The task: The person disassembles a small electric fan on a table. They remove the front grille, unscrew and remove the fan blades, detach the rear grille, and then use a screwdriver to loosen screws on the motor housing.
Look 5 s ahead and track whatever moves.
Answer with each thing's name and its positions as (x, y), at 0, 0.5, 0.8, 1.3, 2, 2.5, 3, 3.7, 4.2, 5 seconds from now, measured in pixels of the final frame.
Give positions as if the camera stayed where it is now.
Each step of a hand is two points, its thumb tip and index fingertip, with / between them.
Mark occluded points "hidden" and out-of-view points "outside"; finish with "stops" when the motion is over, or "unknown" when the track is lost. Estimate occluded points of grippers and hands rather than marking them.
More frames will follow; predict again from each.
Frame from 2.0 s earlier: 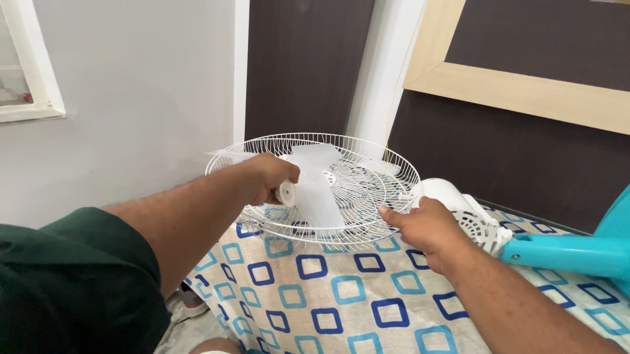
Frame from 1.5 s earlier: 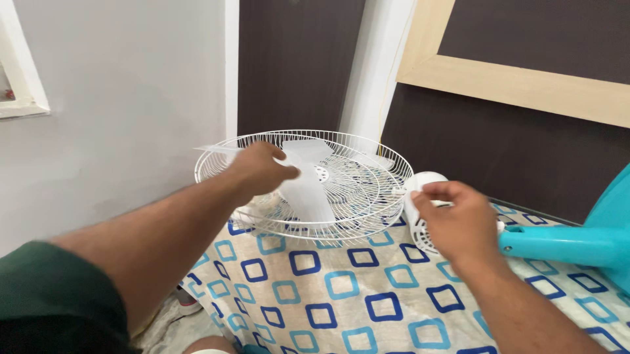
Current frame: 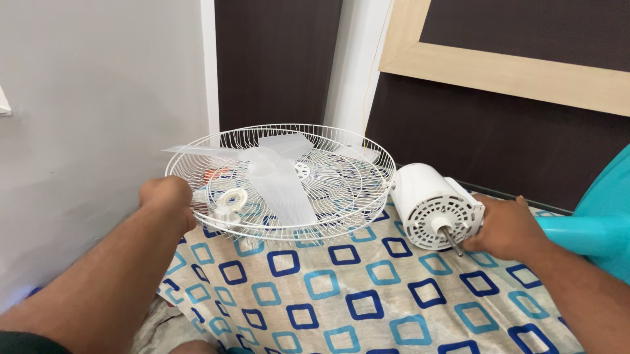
white wire fan grilles with blades: (281, 182) (279, 182) (274, 170) stops
teal fan stand with white motor: (556, 234) (572, 236) (566, 242) (569, 240) (574, 237) (583, 236) (602, 239) (596, 236) (582, 223) (594, 221)
left hand: (174, 179)/(177, 185) (171, 187)/(173, 192) (194, 189)/(193, 194) (217, 180)/(166, 182) (446, 238)/(454, 257) (457, 240)/(468, 251) (449, 224)/(459, 236) (450, 224)/(460, 238) (459, 231)/(469, 242) (466, 234)/(468, 245)
right hand: (463, 249)/(467, 208) (472, 240)/(476, 201) (470, 259)/(473, 218) (472, 268)/(477, 213) (522, 301)/(536, 298) (521, 301)/(535, 303) (521, 302)/(536, 307) outside outside outside

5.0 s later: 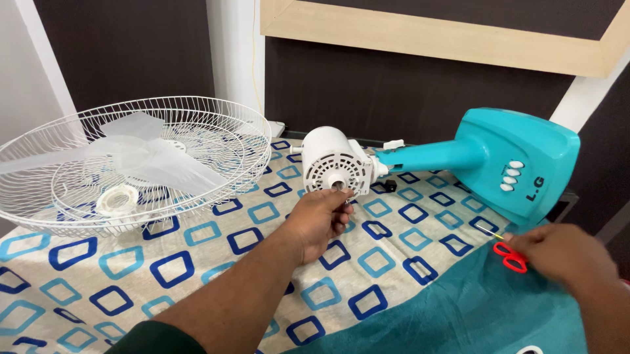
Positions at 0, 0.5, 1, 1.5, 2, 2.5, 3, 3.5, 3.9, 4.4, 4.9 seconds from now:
yellow screwdriver: (505, 238) (487, 199) (354, 225) (356, 229) (354, 227) (367, 218) (362, 196) (360, 199) (366, 217) (361, 205) (362, 200)
left hand: (349, 192)/(352, 202) (346, 192)/(349, 206) (336, 202)/(337, 211) (333, 188)/(339, 203) (346, 176)/(347, 196) (347, 180)/(346, 202) (357, 189)/(356, 208) (367, 185)/(359, 199) (363, 184)/(361, 197) (367, 184)/(357, 201) (368, 186)/(354, 205)
right hand: (513, 242)/(530, 251) (489, 208)/(503, 210) (360, 207)/(349, 212) (364, 211)/(351, 217) (360, 211)/(348, 215) (367, 202)/(362, 206) (359, 203)/(362, 205) (355, 204)/(362, 202) (381, 218)/(360, 220) (358, 208)/(356, 218) (362, 205)/(358, 210)

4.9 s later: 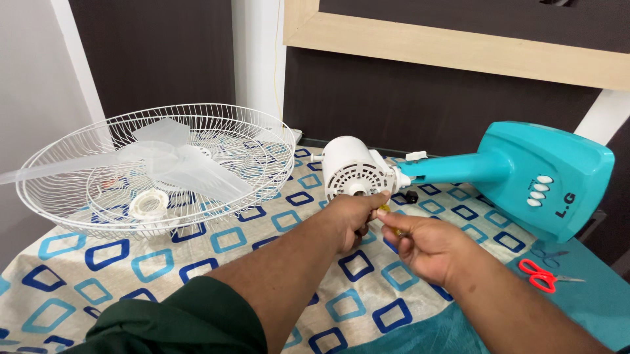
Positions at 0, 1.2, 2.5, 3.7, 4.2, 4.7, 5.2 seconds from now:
yellow screwdriver: (385, 209) (385, 222) (385, 220) (383, 225) stops
left hand: (388, 194)/(375, 213) (386, 197)/(377, 212) (381, 198)/(380, 213) (374, 197)/(379, 211) (380, 199)/(381, 214) stops
right hand: (383, 214)/(377, 218) (389, 215)/(377, 223) (393, 214)/(375, 219) (398, 227)/(375, 230) (394, 224)/(373, 230) (392, 224)/(372, 230) (387, 218)/(372, 227)

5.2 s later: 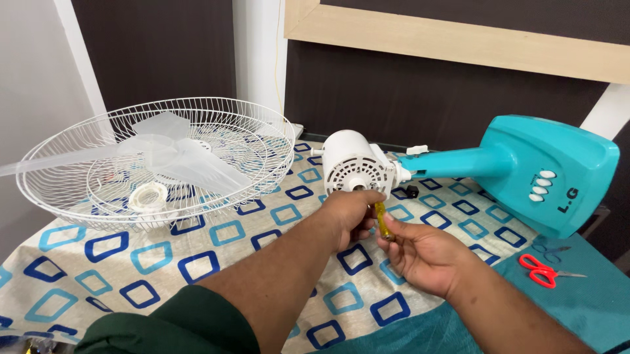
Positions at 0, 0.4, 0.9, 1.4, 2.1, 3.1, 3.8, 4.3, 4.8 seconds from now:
yellow screwdriver: (381, 218) (382, 213) (334, 242) (313, 232) stops
left hand: (383, 195)/(380, 209) (381, 192)/(382, 209) (350, 214)/(338, 232) (326, 217)/(311, 211) (328, 218)/(312, 216) stops
right hand: (389, 214)/(373, 223) (390, 208)/(375, 214) (381, 210)/(386, 212) (368, 201)/(375, 192) stops

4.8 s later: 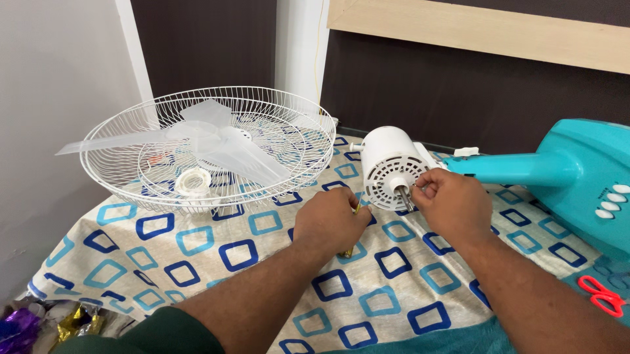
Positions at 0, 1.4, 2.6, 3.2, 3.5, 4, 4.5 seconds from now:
yellow screwdriver: (351, 230) (344, 246) (421, 211) (423, 213) (423, 201) (421, 186) (428, 197)
small metal screw: (422, 189) (497, 250) hidden hidden hidden hidden hidden
left hand: (370, 213)/(353, 212) (366, 211)/(352, 209) (423, 179)/(413, 196) (417, 176)/(403, 194) (402, 180)/(409, 203) (413, 185)/(416, 206) (405, 175)/(419, 199)
right hand: (412, 194)/(418, 188) (526, 243)/(526, 239) (429, 201)/(410, 213) (428, 203)/(416, 217) (428, 201)/(420, 211) (424, 190)/(421, 196) (422, 205)/(431, 189)

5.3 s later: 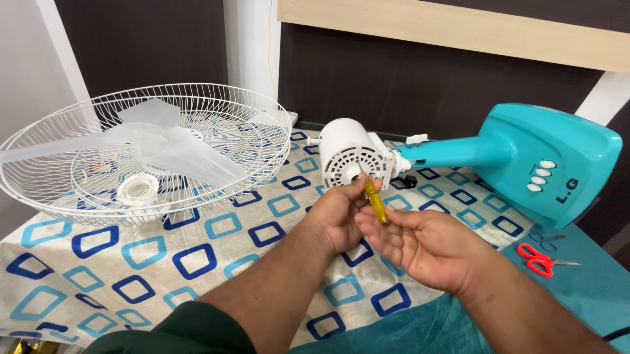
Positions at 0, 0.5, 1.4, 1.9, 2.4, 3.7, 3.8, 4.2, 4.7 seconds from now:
yellow screwdriver: (375, 202) (372, 183) (370, 179) (375, 182) (374, 189) (368, 177) (365, 175) (365, 177) (369, 172)
left hand: (359, 175)/(376, 184) (359, 168)/(375, 180) (360, 168)/(374, 177) (359, 175)/(374, 180) (360, 172)/(376, 177) (358, 162)/(369, 174) (353, 163)/(369, 173) (367, 160)/(367, 176) (365, 154)/(368, 171)
right hand: (396, 210)/(371, 214) (373, 188)/(370, 194) (379, 186)/(372, 190) (391, 178)/(371, 181) (390, 189)/(371, 191) (392, 170)/(368, 187) (389, 172)/(360, 185) (373, 168)/(368, 181) (381, 164)/(371, 173)

